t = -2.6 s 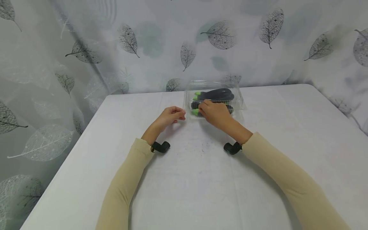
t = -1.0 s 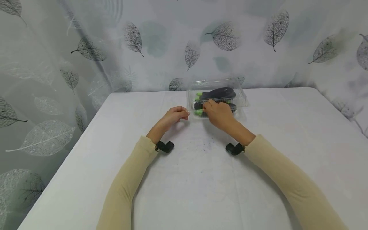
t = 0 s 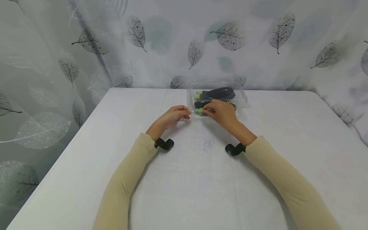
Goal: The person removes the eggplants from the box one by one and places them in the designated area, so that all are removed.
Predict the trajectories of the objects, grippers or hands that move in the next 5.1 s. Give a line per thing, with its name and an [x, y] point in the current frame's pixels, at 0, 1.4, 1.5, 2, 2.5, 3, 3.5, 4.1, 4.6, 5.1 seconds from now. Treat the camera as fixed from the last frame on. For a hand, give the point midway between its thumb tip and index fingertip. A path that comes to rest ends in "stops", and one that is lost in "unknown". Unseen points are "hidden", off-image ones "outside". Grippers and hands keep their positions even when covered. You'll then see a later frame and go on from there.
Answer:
right hand: [204, 111] [196, 111] [196, 111] [195, 110] [194, 110] [196, 102] [197, 104] [204, 106] [216, 106] [225, 106]

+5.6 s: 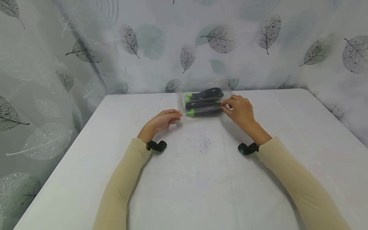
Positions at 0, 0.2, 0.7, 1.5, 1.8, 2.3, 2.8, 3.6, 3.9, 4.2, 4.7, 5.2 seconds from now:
right hand: [224, 106] [225, 106] [225, 107] [223, 107] [223, 107] [224, 105] [229, 96] [226, 96] [226, 94] [227, 91] [229, 88] [229, 81]

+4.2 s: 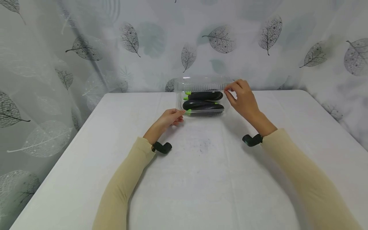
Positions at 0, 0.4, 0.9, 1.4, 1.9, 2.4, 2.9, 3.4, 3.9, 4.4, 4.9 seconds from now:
right hand: [227, 91] [230, 88] [230, 81] [230, 78] [227, 74] [226, 82] [226, 89] [225, 93] [220, 95] [212, 96] [210, 95]

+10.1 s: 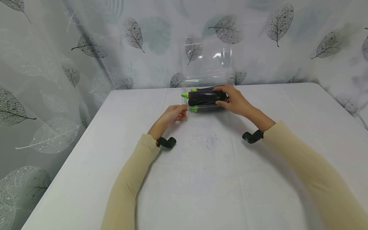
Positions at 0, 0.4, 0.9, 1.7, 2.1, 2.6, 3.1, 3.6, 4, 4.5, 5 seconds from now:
dark purple eggplant with green stem: [206, 96] [207, 98] [209, 100] [210, 106] [210, 111] [210, 115] [210, 118] [211, 120] stops
right hand: [217, 97] [219, 98] [222, 101] [223, 108] [223, 112] [223, 115] [222, 118] stops

